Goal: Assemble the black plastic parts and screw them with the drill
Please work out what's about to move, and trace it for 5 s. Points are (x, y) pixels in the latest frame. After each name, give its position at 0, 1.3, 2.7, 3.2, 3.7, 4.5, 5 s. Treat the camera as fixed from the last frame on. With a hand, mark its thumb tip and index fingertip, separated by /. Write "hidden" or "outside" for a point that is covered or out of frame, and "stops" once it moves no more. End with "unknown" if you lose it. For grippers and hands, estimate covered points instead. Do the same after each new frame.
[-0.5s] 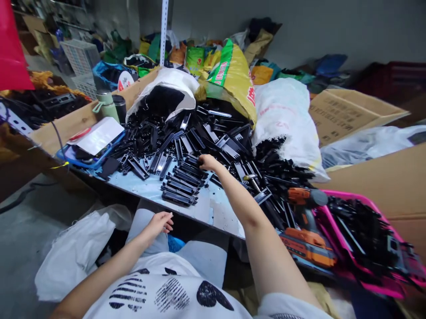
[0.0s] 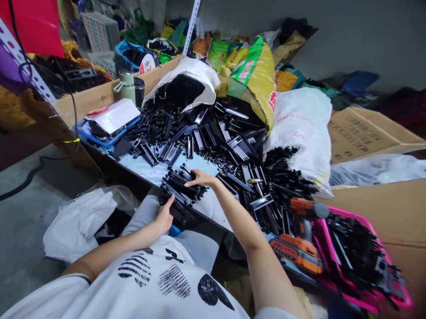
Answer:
white woven sack: (85, 222) (80, 229) (154, 195) stops
wide black plastic base: hidden hidden (208, 184) (204, 189) (201, 195) (202, 197) (199, 192)
left hand: (174, 195)/(176, 195) (114, 197)/(112, 199) (202, 184)/(201, 177) (207, 188)/(211, 181) (194, 183)/(193, 178) (199, 192)/(206, 193) (200, 195)/(205, 191)
right hand: (186, 186)/(189, 172) (131, 172)/(132, 169) (207, 186)/(206, 177) unknown

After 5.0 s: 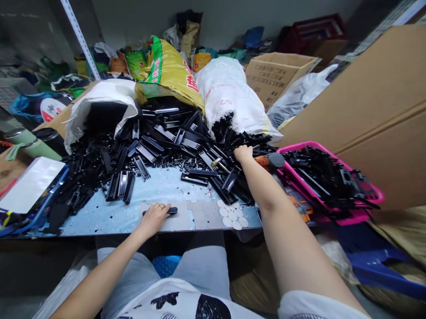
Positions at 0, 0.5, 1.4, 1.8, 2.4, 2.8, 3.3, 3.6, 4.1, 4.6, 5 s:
wide black plastic base: (165, 211) (160, 211) (166, 209) (166, 209) (166, 209) (166, 210) (165, 210) (162, 210) (159, 213) (173, 215) (180, 303)
long black plastic arm: hidden (187, 217) (186, 214) (187, 213) (187, 213) (187, 213) (189, 212) (192, 214) (192, 214) (187, 221) (187, 297)
left hand: (167, 214)/(171, 205) (171, 213)/(174, 207) (148, 182)/(148, 181) (144, 179)/(144, 174) (146, 207)/(148, 204) (150, 206)/(151, 203) (151, 210)/(152, 205) (155, 222)/(150, 227) (159, 222)/(156, 227) (176, 218)/(170, 214) (154, 291)/(180, 280)
right hand: (238, 151)/(237, 152) (189, 218)/(192, 213) (187, 216)/(191, 211) (169, 167)/(167, 166) (174, 189)/(172, 183) (180, 207)/(178, 204) (183, 215)/(178, 208) (162, 220)/(157, 207) (158, 215)/(148, 205) (188, 224)/(201, 219) (181, 272)/(172, 265)

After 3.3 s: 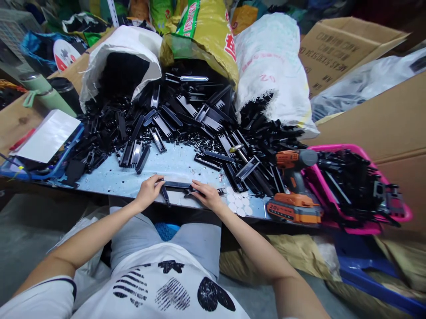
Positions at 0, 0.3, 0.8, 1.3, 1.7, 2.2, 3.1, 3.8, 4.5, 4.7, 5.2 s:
wide black plastic base: (178, 185) (174, 185) (172, 187) (185, 192) (192, 268) (182, 157) (173, 150) stops
long black plastic arm: (202, 192) (207, 194) (207, 194) (200, 200) (214, 268) hidden hidden hidden hidden hidden hidden
wide black plastic base: hidden hidden hidden hidden hidden (207, 157) (191, 167) (191, 180) (185, 181) (185, 183) (186, 179)
left hand: (164, 183)/(166, 178) (166, 195)/(161, 198) (170, 195)/(166, 199) (188, 195)/(181, 190) (176, 255)/(194, 249) (188, 163)/(185, 151) (145, 156)/(145, 159) (174, 182)/(175, 173) (177, 185)/(179, 171) (177, 183)/(183, 171) (180, 176)/(187, 166)
right hand: (194, 194)/(191, 186) (175, 194)/(171, 181) (169, 189)/(161, 178) (199, 203)/(211, 200) (196, 243)/(184, 235) (211, 165)/(210, 167) (186, 175)/(191, 161) (188, 177)/(188, 164) (181, 188)/(182, 170) (182, 188)/(184, 169) (182, 186)/(191, 166)

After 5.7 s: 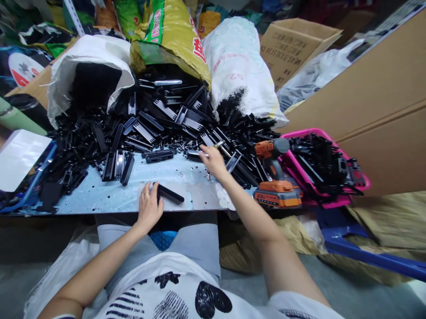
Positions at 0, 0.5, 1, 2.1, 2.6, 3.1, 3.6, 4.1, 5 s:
wide black plastic base: (170, 194) (171, 193) (173, 196) (166, 194) (163, 193) (162, 194) (161, 196) (165, 193) (169, 192)
long black plastic arm: hidden hidden hidden (187, 205) (188, 201) (186, 199) (188, 198) (191, 196) (194, 200)
left hand: (163, 196)/(161, 181) (166, 194)/(171, 188) (167, 197)/(174, 190) (175, 196)/(177, 190) (170, 194)/(173, 188) (180, 207)/(175, 189) (176, 205)/(172, 191) (184, 195)/(179, 183) (150, 175)/(151, 168)
right hand: (199, 153)/(198, 146) (228, 121)/(230, 115) (222, 115)/(237, 112) (190, 200)/(194, 193) (191, 203)/(190, 198) (185, 203)/(187, 198) (186, 200)/(185, 198) (189, 199)/(191, 195) (195, 147)/(195, 145)

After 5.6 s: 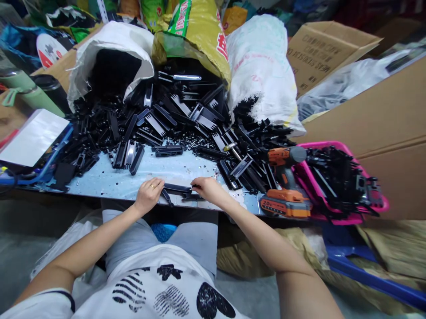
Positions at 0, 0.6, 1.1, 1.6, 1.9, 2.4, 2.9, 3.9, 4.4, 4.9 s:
wide black plastic base: (176, 188) (177, 188) (181, 194) (199, 243) (172, 172) (162, 158) stops
long black plastic arm: (198, 198) (196, 195) (197, 199) (213, 247) hidden hidden hidden hidden hidden hidden
wide black plastic base: hidden hidden hidden hidden (203, 152) (190, 179) (189, 185) (190, 184) (188, 177) (185, 178)
left hand: (162, 187)/(166, 181) (189, 199)/(187, 187) (183, 196)/(173, 193) (177, 254)/(202, 222) (182, 181)/(182, 168) (106, 156)/(101, 158) (107, 154)/(102, 151) (180, 182)/(182, 173) stops
right hand: (193, 187)/(190, 185) (192, 198)/(188, 186) (197, 202)/(206, 199) (183, 203)/(175, 191) (205, 158)/(207, 144) (189, 182)/(198, 168) (188, 192)/(187, 180) (193, 172)/(189, 168) (184, 180)/(182, 166) (181, 183)/(180, 168)

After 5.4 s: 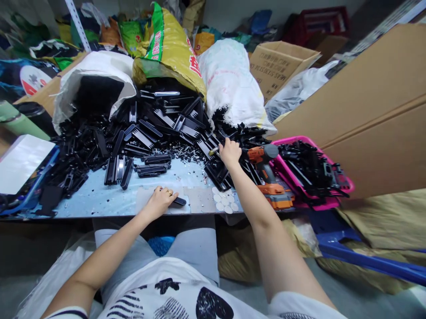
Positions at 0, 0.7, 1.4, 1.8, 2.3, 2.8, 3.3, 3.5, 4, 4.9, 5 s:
wide black plastic base: (174, 200) (162, 195) (160, 198) (160, 199) (170, 194) (170, 194) (168, 193) (168, 194) (169, 194) (187, 242) (182, 230)
long black plastic arm: hidden (184, 196) (187, 200) (186, 198) (191, 198) (189, 200) (189, 200) (189, 200) (190, 201) (186, 240) hidden
left hand: (168, 198)/(178, 195) (170, 183)/(168, 174) (177, 207)/(174, 192) (178, 205)/(174, 192) (182, 162)/(186, 156) (184, 159)/(183, 159) (152, 187)/(150, 194) (154, 189)/(149, 196) (155, 190)/(153, 181) (156, 247)/(180, 224) (172, 243)/(178, 211)
right hand: (219, 145)/(225, 140) (180, 207)/(174, 203) (185, 204)/(189, 200) (184, 201)/(187, 196) (191, 203)/(194, 198) (192, 162)/(190, 161) (186, 192)/(182, 189) (186, 196)/(181, 193) (184, 204)/(181, 193) (179, 213)/(164, 195) (171, 194)/(166, 180)

